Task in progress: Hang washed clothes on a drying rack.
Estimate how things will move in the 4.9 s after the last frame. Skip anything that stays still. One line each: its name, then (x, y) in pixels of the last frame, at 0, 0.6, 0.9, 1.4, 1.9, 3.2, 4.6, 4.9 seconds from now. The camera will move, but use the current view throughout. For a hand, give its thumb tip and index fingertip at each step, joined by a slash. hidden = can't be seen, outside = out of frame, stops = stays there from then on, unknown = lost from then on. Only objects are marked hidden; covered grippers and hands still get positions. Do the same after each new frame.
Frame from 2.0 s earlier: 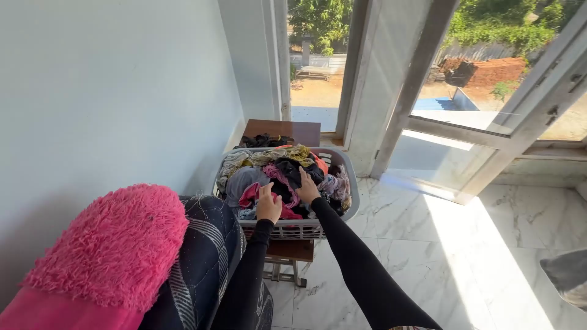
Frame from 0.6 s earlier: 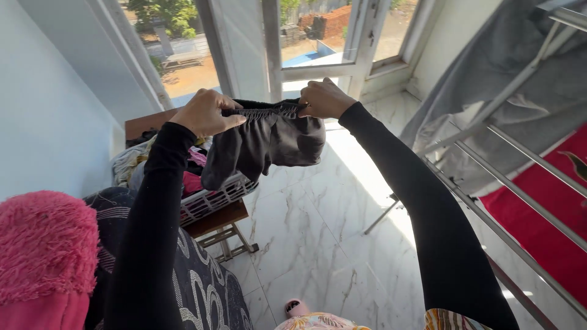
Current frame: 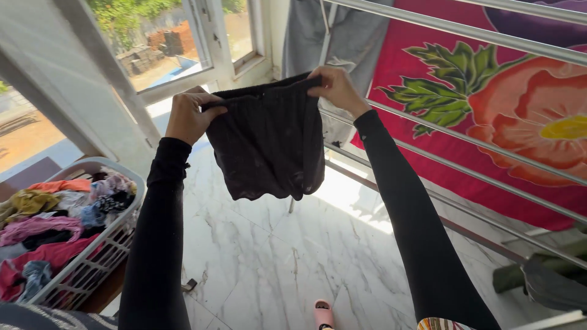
black shorts: (268, 139) (430, 122) (465, 101) (458, 109) (400, 123) (385, 106) (358, 111) (358, 111)
left hand: (223, 109)/(221, 98) (397, 85)/(394, 83) (421, 66)/(421, 59) (408, 109)/(403, 109) (345, 126)/(340, 127) (343, 108)/(349, 101) (148, 212)/(138, 204) (95, 218)/(91, 215)
right hand: (309, 93)/(308, 81) (507, 76)/(497, 79) (534, 71)/(527, 71) (502, 72)/(503, 74) (415, 129)/(414, 125) (398, 139)/(402, 138) (226, 168)/(220, 153) (155, 204)/(147, 190)

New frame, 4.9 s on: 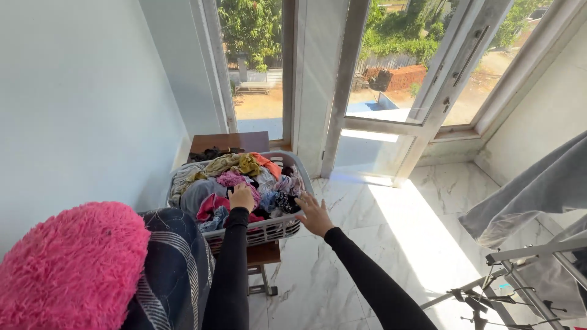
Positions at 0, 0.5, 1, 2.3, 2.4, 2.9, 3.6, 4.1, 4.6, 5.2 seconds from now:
yellow T-shirt: (231, 165) (231, 163) (247, 140) (335, 156) (347, 184) (379, 245) outside outside outside outside
left hand: (250, 193)/(249, 189) (258, 178)/(253, 174) (246, 123)/(250, 115) (271, 183)/(276, 183) (294, 172)/(301, 176) (420, 228)/(416, 194) (486, 282)/(497, 284) outside outside outside
right hand: (295, 215)/(296, 198) (284, 233)/(282, 210) (278, 226)/(282, 202) (395, 120)/(378, 112) (383, 155)/(387, 135) (397, 254)/(392, 243) outside outside outside outside

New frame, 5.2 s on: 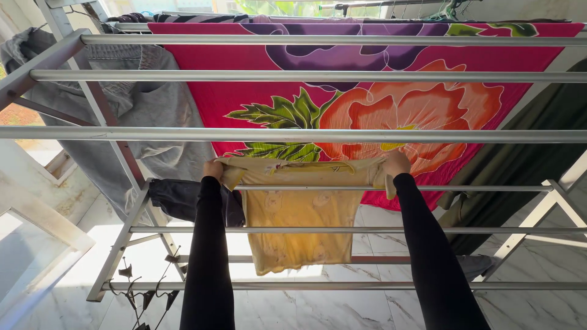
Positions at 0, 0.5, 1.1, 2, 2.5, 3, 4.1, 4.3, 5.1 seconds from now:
yellow T-shirt: (301, 209) (299, 204) (304, 234) stops
left hand: (220, 160)/(227, 153) (216, 200)/(223, 200) (226, 232)/(223, 231) outside outside outside outside outside outside
right hand: (385, 161)/(383, 156) (391, 202)/(380, 199) (312, 211)/(306, 206) outside outside outside outside outside outside

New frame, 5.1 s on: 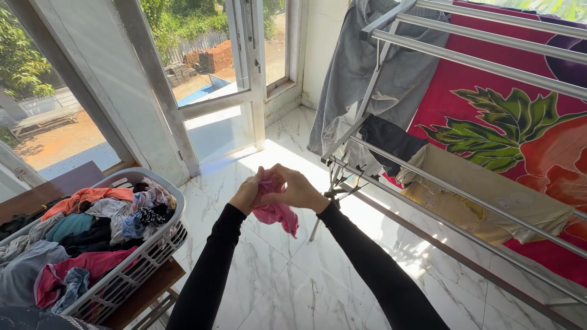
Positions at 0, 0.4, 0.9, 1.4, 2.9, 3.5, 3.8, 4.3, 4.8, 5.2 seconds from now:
pink T-shirt: (273, 204) (263, 187) (258, 177) (259, 167) (253, 148) (245, 211) (257, 186) (370, 87) (509, 95) (575, 21)
left hand: (259, 166)/(276, 178) (258, 185)/(247, 169) (222, 192)/(229, 183) (224, 176)/(214, 165) (197, 127)/(193, 124) (190, 173)/(187, 171) (201, 151)/(217, 147) (294, 89)/(297, 78) (428, 97)/(436, 70) (464, 12)/outside
right hand: (265, 198)/(268, 180) (268, 165)/(267, 167) (314, 136)/(308, 129) (309, 142)/(305, 126) (317, 125)/(310, 103) (301, 184)/(297, 178) (329, 166)/(334, 158) (471, 106)/(481, 87) (544, 115)/(568, 106) outside

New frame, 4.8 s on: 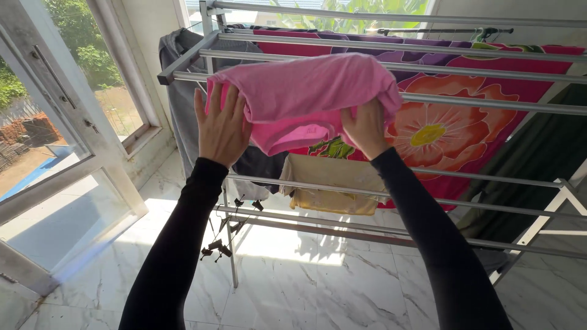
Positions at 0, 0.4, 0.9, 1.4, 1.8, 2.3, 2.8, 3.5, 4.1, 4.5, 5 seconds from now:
pink T-shirt: (303, 99) (319, 29) (301, 11) (284, 47) (283, 63) (283, 61) (278, 61) (270, 64) stops
left hand: (246, 119)/(240, 93) (246, 34)/(251, 4) (238, 21)/outside (239, 39)/(242, 23) (237, 45)/(241, 37) (237, 35)/(240, 30) (232, 49)/(230, 52) (215, 33)/(210, 22) (134, 235)/(122, 235) outside outside
right hand: (340, 104)/(350, 93) (362, 20)/(368, 2) (329, 10)/outside (310, 28)/(311, 34) (326, 48)/(328, 48) (327, 55)/(329, 53) (322, 45)/(324, 46) (285, 40)/(285, 22) (153, 206)/(136, 192) outside/(47, 323) outside

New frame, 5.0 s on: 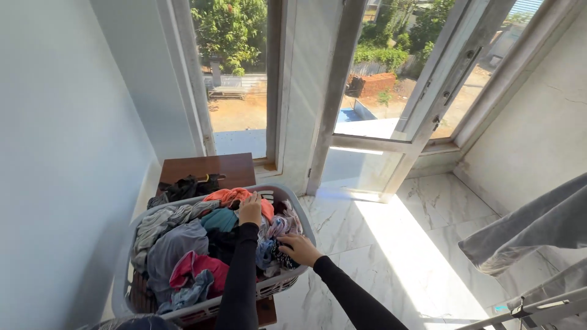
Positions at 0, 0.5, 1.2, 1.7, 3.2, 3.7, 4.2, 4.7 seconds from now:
orange T-shirt: (235, 197) (240, 197) (285, 186) (389, 205) (484, 241) (429, 221) (431, 174) (365, 237)
left hand: (258, 203)/(259, 192) (228, 174)/(229, 180) (296, 125)/(300, 102) (398, 163)/(405, 147) (447, 231)/(455, 227) (376, 200)/(377, 186) (367, 115)/(376, 105) (332, 187)/(332, 183)
right hand: (280, 247)/(279, 238) (289, 235)/(287, 225) (314, 161)/(301, 157) (442, 155)/(441, 155) (547, 206)/(547, 177) (586, 231)/outside outside (467, 274)/(464, 253)

